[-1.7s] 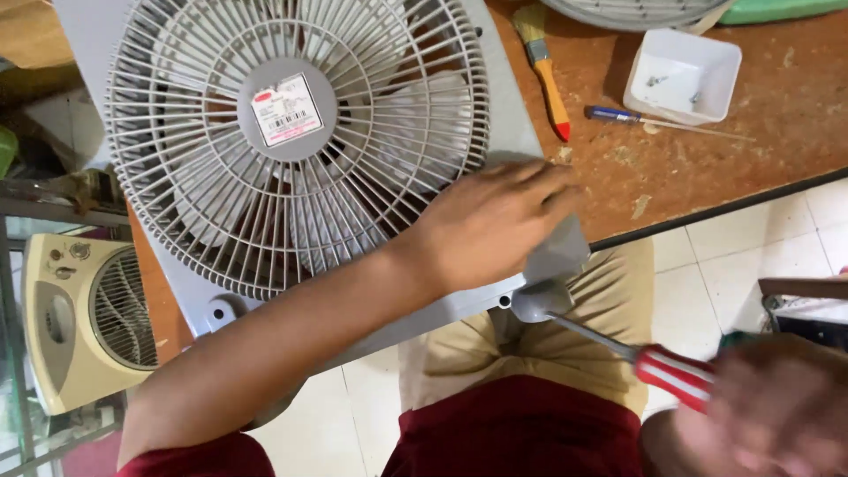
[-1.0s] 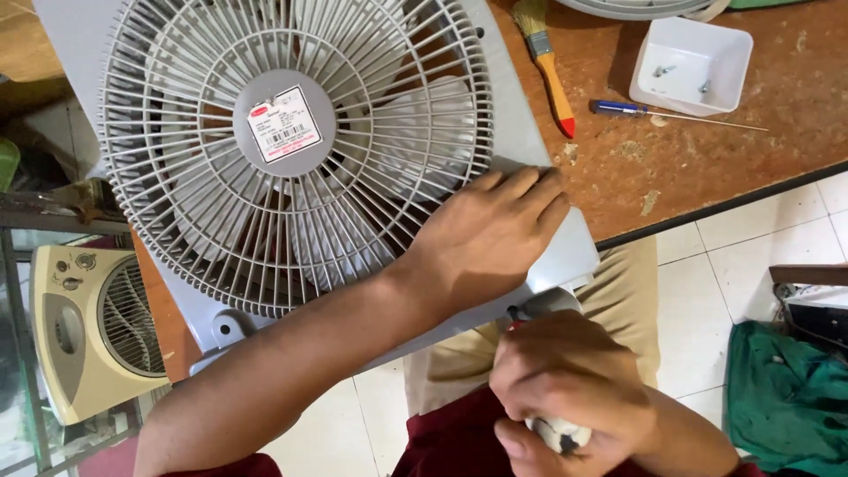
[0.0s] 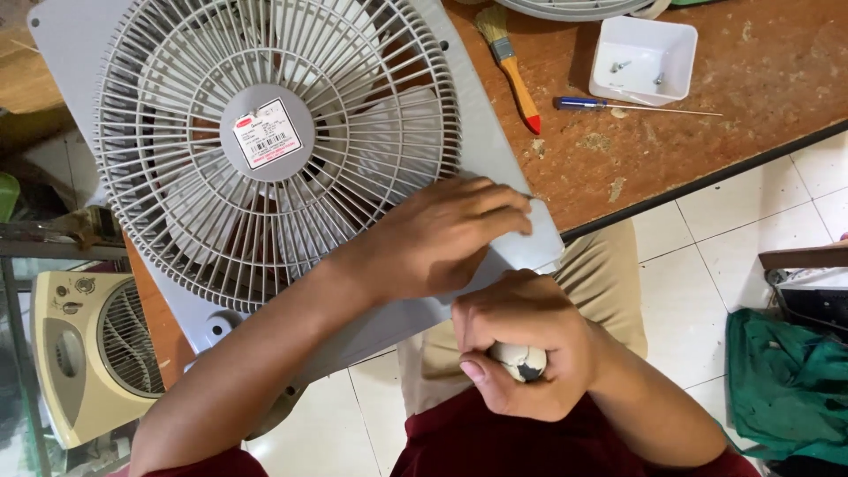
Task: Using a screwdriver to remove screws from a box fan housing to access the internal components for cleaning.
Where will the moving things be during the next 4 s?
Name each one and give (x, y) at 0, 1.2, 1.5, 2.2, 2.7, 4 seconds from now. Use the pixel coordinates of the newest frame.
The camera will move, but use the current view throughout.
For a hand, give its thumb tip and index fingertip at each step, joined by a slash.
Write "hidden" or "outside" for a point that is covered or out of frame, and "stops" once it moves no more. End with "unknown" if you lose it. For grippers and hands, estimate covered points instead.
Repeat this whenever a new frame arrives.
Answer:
red and white screwdriver: (517, 358) (509, 357) (509, 347) (506, 327) (514, 327) (506, 333)
left hand: (469, 242)/(523, 234) (480, 325)/(505, 316) (476, 337)/(506, 316) (504, 358)/(516, 325) (508, 349)/(520, 307) (497, 358)/(502, 314)
right hand: (458, 358)/(489, 367) (494, 388)/(494, 343) (508, 391)/(515, 358) (504, 370)/(520, 340) (515, 377)/(551, 331) (495, 372)/(536, 337)

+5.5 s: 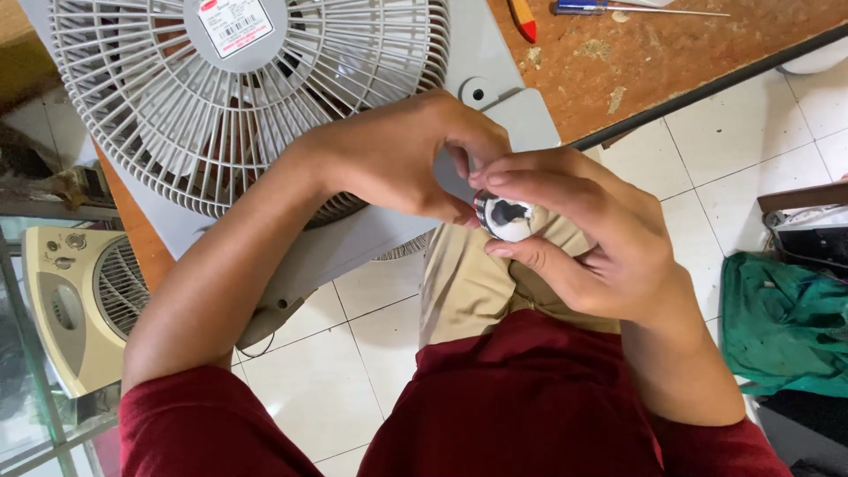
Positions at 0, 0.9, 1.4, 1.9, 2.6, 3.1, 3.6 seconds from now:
red and white screwdriver: (502, 215) (488, 205) (495, 230) (512, 210) (510, 209) (484, 213) (493, 220)
right hand: (483, 243)/(505, 183) (494, 334)/(563, 66) (503, 257)/(462, 214) (476, 232)/(470, 224) (578, 241)/(548, 138) (667, 224)/(713, 0) (559, 126)/(566, 57)

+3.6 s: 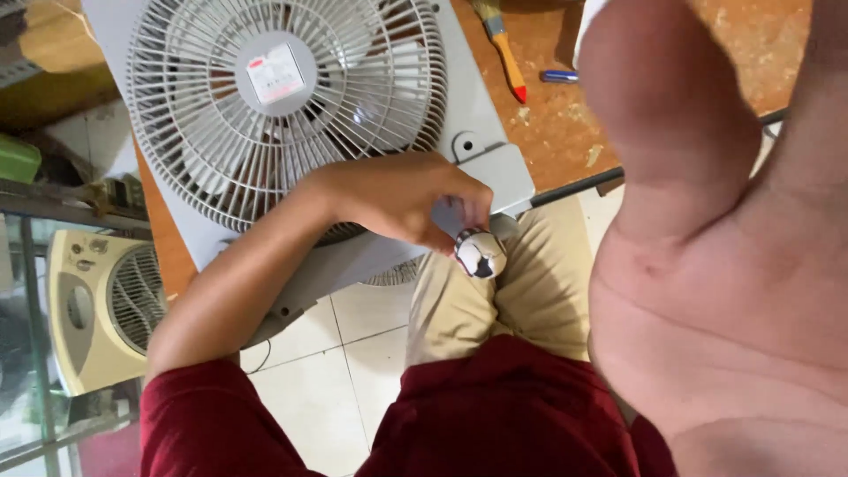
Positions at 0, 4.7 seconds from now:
left hand: (451, 254)/(475, 235) (395, 105)/(424, 121)
right hand: (542, 176)/(549, 121) (463, 267)/(488, 217)

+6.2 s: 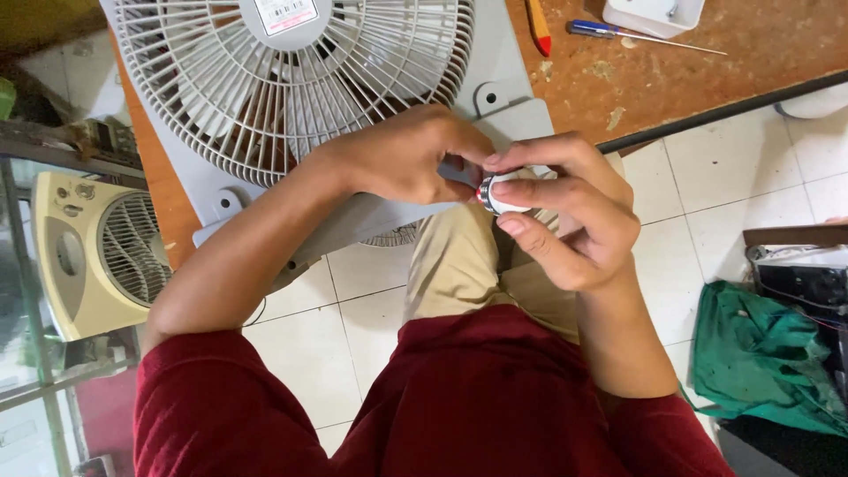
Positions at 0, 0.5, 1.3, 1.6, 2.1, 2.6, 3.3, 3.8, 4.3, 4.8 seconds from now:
left hand: (475, 201)/(490, 196) (483, 200)/(493, 189) (473, 162)/(480, 176) (477, 168)/(485, 178) (471, 173)/(494, 180) (488, 204)/(507, 196) (493, 217)/(497, 193) (481, 216)/(485, 192) (489, 225)/(489, 179) (473, 214)/(494, 188)
right hand: (502, 223)/(501, 190) (482, 218)/(497, 192) (510, 217)/(523, 187) (512, 216)/(520, 198) (505, 218)/(512, 200) (487, 253)/(508, 213) (522, 214)/(522, 185) (495, 223)/(514, 177) (485, 219)/(516, 171) (501, 227)/(499, 185)

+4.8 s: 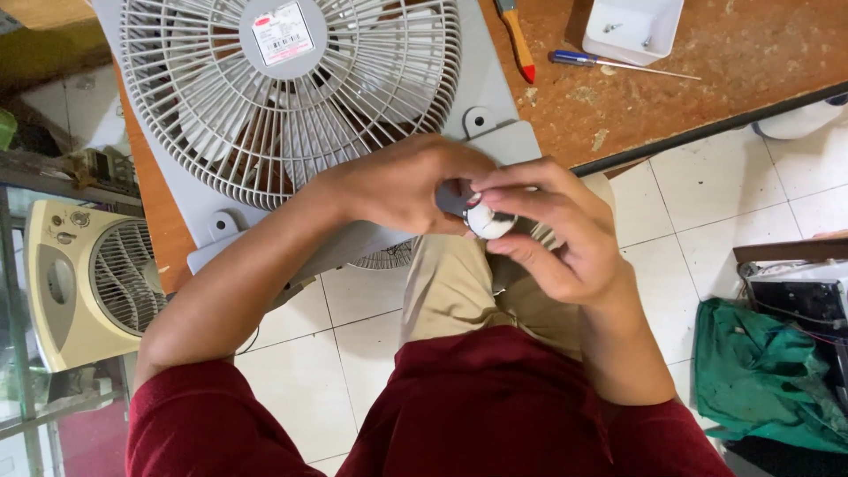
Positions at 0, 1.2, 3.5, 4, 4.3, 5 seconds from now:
red and white screwdriver: (485, 215) (522, 200) (617, 71) (490, 68) (495, 69) (511, 95)
left hand: (468, 232)/(488, 207) (495, 228)/(514, 190) (465, 15)/(489, 13) (463, 65)/(460, 71) (463, 86)/(456, 80) (466, 108)/(471, 107)
right hand: (495, 242)/(492, 201) (512, 230)/(554, 167) (643, 96)/(725, 13) (485, 97)/(507, 43) (500, 94)/(526, 43) (506, 115)/(483, 89)

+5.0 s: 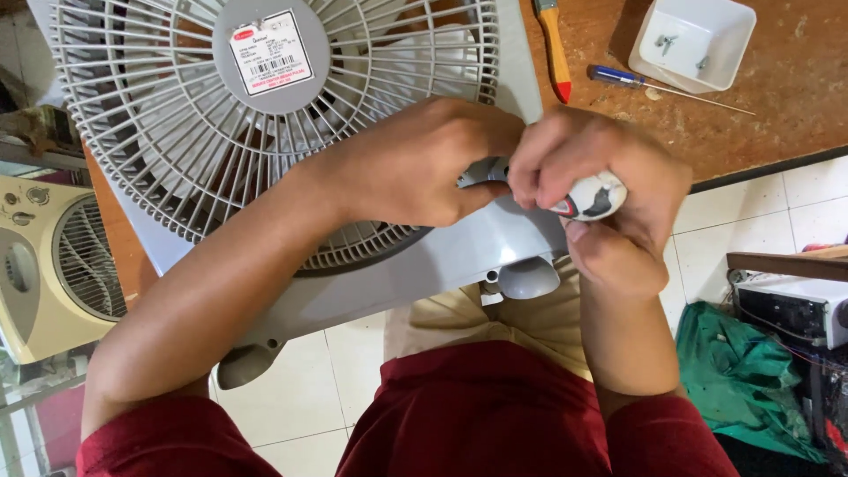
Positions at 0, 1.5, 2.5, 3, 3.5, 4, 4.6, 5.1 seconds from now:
red and white screwdriver: (572, 196) (565, 183) (568, 170) (585, 162) (582, 159) (559, 177) (554, 167) (556, 167)
left hand: (509, 189)/(515, 188) (534, 198)/(545, 152) (547, 201)/(542, 148) (562, 191)/(580, 125) (546, 186)/(567, 138) (549, 198)/(542, 155) (559, 182)/(519, 143) (568, 195)/(523, 144)
right hand: (568, 231)/(544, 200) (539, 235)/(580, 142) (594, 207)/(649, 144) (599, 183)/(656, 128) (600, 185)/(648, 133) (577, 206)/(611, 180) (560, 189)/(571, 163) (572, 193)/(624, 136)

